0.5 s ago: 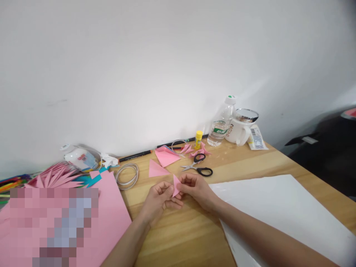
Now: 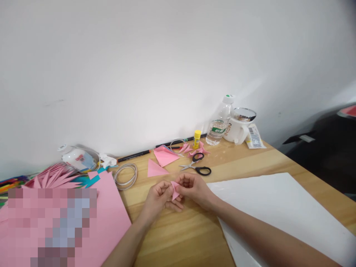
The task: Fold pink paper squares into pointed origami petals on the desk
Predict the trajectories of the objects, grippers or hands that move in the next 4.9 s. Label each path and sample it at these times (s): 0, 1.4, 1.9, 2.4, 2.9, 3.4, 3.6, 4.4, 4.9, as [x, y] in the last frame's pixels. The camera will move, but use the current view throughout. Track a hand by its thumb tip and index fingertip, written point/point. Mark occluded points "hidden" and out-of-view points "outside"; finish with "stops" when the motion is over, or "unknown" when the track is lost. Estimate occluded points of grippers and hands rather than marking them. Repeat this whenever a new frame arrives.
small folded pink paper petal: [175, 191] [175, 182] [176, 181] [177, 182] [176, 181] [174, 184] [173, 185] [175, 186] [176, 187]
left hand: [176, 187]/[176, 192] [173, 184]/[173, 187] [175, 186]/[170, 180] [174, 187]/[175, 185] [174, 186]/[171, 180] [172, 184]/[173, 183] [173, 186]/[173, 182] [173, 187]/[171, 184] [176, 187]/[173, 188]

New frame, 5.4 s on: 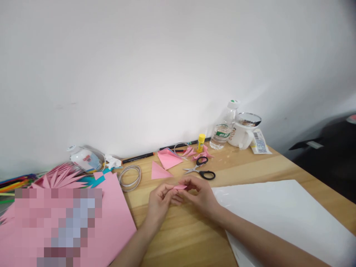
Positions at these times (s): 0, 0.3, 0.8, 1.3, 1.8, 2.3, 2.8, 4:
small folded pink paper petal: [180, 188] [181, 189] [180, 188] [179, 190] [179, 191] [176, 183] [177, 185] [183, 173]
left hand: [179, 189]/[179, 191] [180, 189]/[179, 192] [178, 188]/[179, 191] [181, 191]/[177, 194] [180, 189]/[179, 201] [177, 186]/[173, 200] [176, 185]/[174, 198] [169, 185]/[162, 174]
right hand: [179, 191]/[179, 186] [179, 191]/[181, 187] [180, 190]/[181, 185] [178, 190]/[177, 191] [181, 187]/[184, 192] [182, 179]/[185, 188] [183, 179]/[190, 189] [192, 169]/[191, 182]

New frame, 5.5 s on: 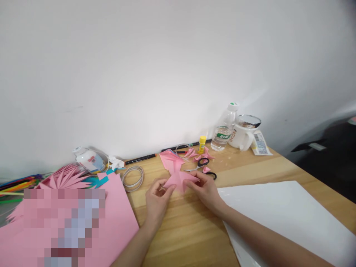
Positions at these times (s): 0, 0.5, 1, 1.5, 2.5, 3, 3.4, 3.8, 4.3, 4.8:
creased pink paper square: [180, 181] [177, 180] [180, 181] [179, 186] stops

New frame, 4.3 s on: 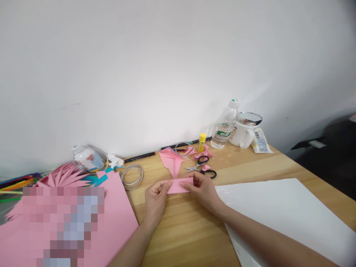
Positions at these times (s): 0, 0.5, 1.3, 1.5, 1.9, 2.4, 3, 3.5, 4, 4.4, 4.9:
right hand: [182, 183]/[185, 183] [182, 182]/[184, 184] [183, 181]/[183, 183] [185, 178]/[186, 182] [183, 181]/[183, 182] [179, 190]/[183, 187] [180, 191]/[182, 184] [182, 189]/[182, 182] [182, 192]/[180, 180] [178, 195]/[182, 187] [180, 196]/[182, 185]

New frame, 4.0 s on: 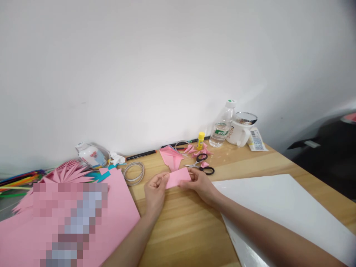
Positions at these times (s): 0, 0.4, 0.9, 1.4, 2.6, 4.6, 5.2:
creased pink paper square: [178, 178] [181, 182] [184, 181] [181, 180] [186, 173] [178, 182] [176, 181]
left hand: [169, 176]/[170, 174] [174, 179]/[174, 176] [176, 180]/[177, 179] [172, 178]/[173, 176] [167, 176]/[162, 175] [174, 182]/[175, 177] [170, 180]/[172, 178]
right hand: [181, 185]/[180, 175] [178, 188]/[182, 182] [179, 190]/[181, 180] [180, 189]/[182, 184] [184, 179]/[186, 178] [181, 179]/[182, 182] [182, 176]/[182, 177]

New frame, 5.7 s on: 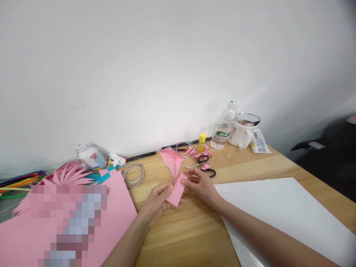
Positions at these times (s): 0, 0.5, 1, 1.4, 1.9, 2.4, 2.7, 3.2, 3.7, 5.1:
creased pink paper square: [177, 190] [178, 185] [173, 187] [172, 187] [173, 188] [177, 189] [174, 183] [175, 183] [174, 186] [177, 188]
left hand: [174, 185]/[182, 185] [181, 194]/[179, 180] [174, 187]/[174, 175] [174, 190]/[172, 183] [171, 186]/[173, 181] [173, 190]/[174, 185] [168, 185]/[171, 182] [174, 193]/[176, 178] [173, 186]/[177, 183] [175, 188]/[180, 186]
right hand: [182, 182]/[185, 177] [180, 185]/[180, 191] [180, 184]/[186, 191] [182, 181]/[184, 188] [179, 188]/[185, 192] [184, 180]/[181, 179] [182, 187]/[178, 180] [182, 180]/[184, 183] [180, 183]/[184, 187] [180, 188]/[184, 188]

